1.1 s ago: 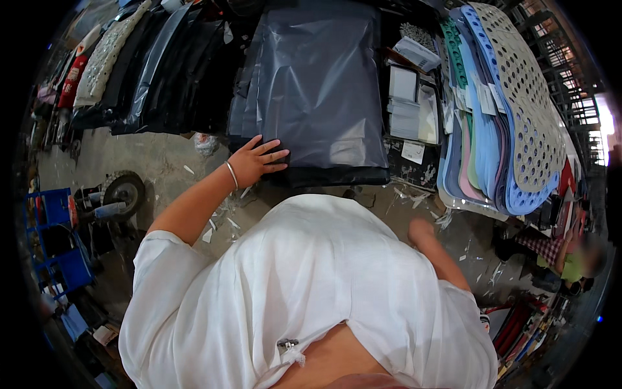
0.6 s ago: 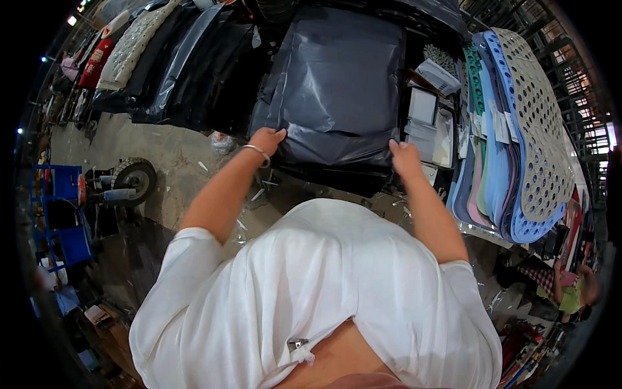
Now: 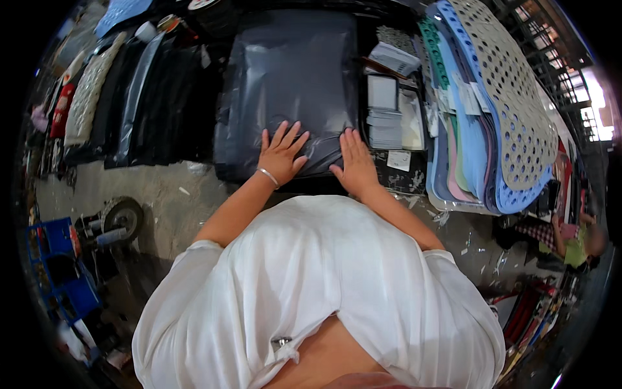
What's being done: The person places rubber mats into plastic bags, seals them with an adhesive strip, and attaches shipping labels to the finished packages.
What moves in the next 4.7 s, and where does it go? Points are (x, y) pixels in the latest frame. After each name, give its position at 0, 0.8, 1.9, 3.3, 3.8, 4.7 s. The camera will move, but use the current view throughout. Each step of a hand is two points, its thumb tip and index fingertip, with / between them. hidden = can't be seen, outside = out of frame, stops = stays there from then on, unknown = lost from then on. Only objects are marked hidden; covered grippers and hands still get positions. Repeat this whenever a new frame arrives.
white shipping label: (398, 159) (395, 157) (395, 157) (394, 158) (377, 158) (327, 142)
right hand: (335, 170)/(341, 143) (401, 158)/(406, 163) (404, 160)/(402, 158) (400, 155)/(397, 156) (381, 168)/(380, 167) (343, 157)/(344, 149)

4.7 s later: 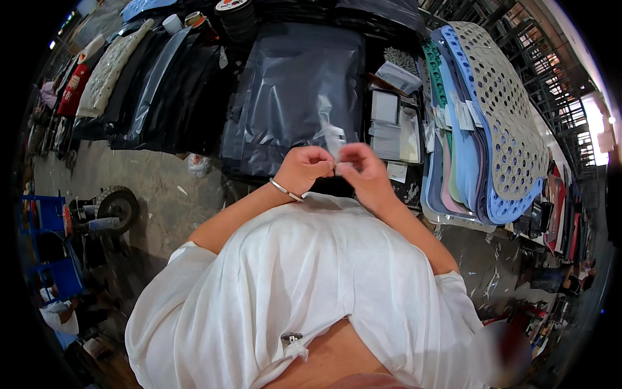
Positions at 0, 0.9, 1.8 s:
white shipping label: (334, 141) (289, 149) (316, 140)
left hand: (331, 163)/(332, 164) (278, 168)/(279, 171) (266, 146)/(251, 146)
right hand: (347, 157)/(348, 151) (321, 147)/(317, 148) (314, 176)/(306, 153)

